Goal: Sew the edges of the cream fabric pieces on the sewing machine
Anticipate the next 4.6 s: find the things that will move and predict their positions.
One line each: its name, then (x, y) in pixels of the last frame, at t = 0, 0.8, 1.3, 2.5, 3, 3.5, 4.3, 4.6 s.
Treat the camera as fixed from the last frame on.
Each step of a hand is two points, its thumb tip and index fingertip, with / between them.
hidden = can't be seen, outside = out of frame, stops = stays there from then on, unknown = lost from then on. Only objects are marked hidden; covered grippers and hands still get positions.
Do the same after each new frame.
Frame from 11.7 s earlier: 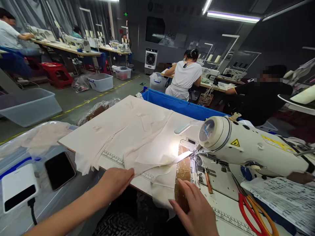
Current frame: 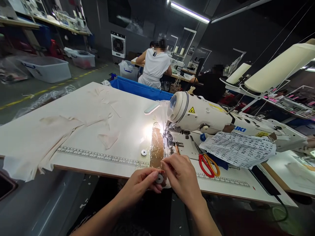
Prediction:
metal bobbin case: (158, 177) (153, 175) (152, 173) (142, 170) (139, 171) (144, 175) (143, 177) (143, 178)
bobbin wound with white thread: (159, 179) (153, 176) hidden hidden hidden hidden hidden hidden
left hand: (161, 172)/(166, 176) (156, 177)/(157, 172) (152, 172)/(154, 171) (144, 171)/(144, 167) (141, 172)/(144, 167) (145, 175)/(147, 171) (144, 179)/(148, 175) (143, 181)/(146, 177)
right hand: (165, 162)/(164, 169) (170, 174)/(166, 177) (161, 177)/(156, 179) (155, 185)/(152, 191) (158, 185)/(158, 198) (196, 192)/(190, 203) (149, 202)/(142, 201) (160, 195)/(156, 200)

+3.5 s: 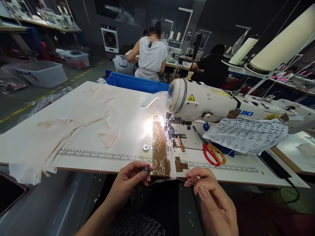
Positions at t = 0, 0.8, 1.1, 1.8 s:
left hand: (147, 171)/(149, 166) (147, 174)/(150, 170) (146, 176)/(149, 172) (146, 177)/(147, 173)
right hand: (201, 184)/(195, 195) (154, 197)/(147, 196) (165, 189)/(161, 194) (153, 214)/(149, 223)

